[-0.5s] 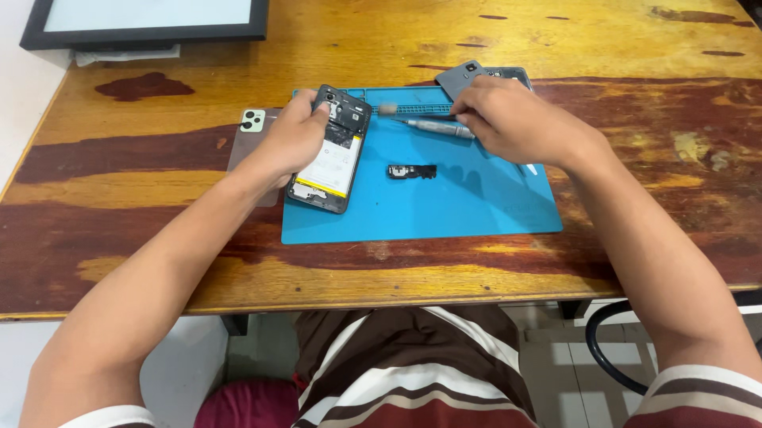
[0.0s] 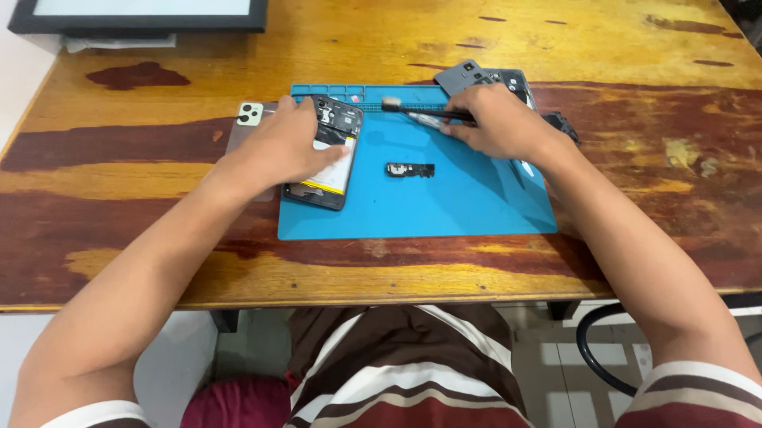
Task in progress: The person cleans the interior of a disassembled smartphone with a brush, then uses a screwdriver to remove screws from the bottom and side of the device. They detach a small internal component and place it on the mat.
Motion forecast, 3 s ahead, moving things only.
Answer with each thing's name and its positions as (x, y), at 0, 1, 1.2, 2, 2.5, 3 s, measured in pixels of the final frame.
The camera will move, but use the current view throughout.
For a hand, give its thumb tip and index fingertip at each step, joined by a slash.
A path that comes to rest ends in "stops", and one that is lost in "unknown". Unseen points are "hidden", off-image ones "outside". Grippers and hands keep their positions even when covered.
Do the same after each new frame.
disassembled black smartphone: (326, 155) (342, 170) stops
small black cleaning brush: (430, 112) (435, 118) (444, 141) (449, 160) (432, 151) (431, 159)
left hand: (341, 155)/(304, 117) (336, 115)/(322, 107) (385, 178)/(378, 154) (398, 180)/(392, 167) stops
right hand: (445, 132)/(446, 115) (455, 120)/(468, 124) (463, 136)/(486, 144) (471, 160)/(495, 166) (452, 150)/(473, 158) (448, 163)/(484, 171)

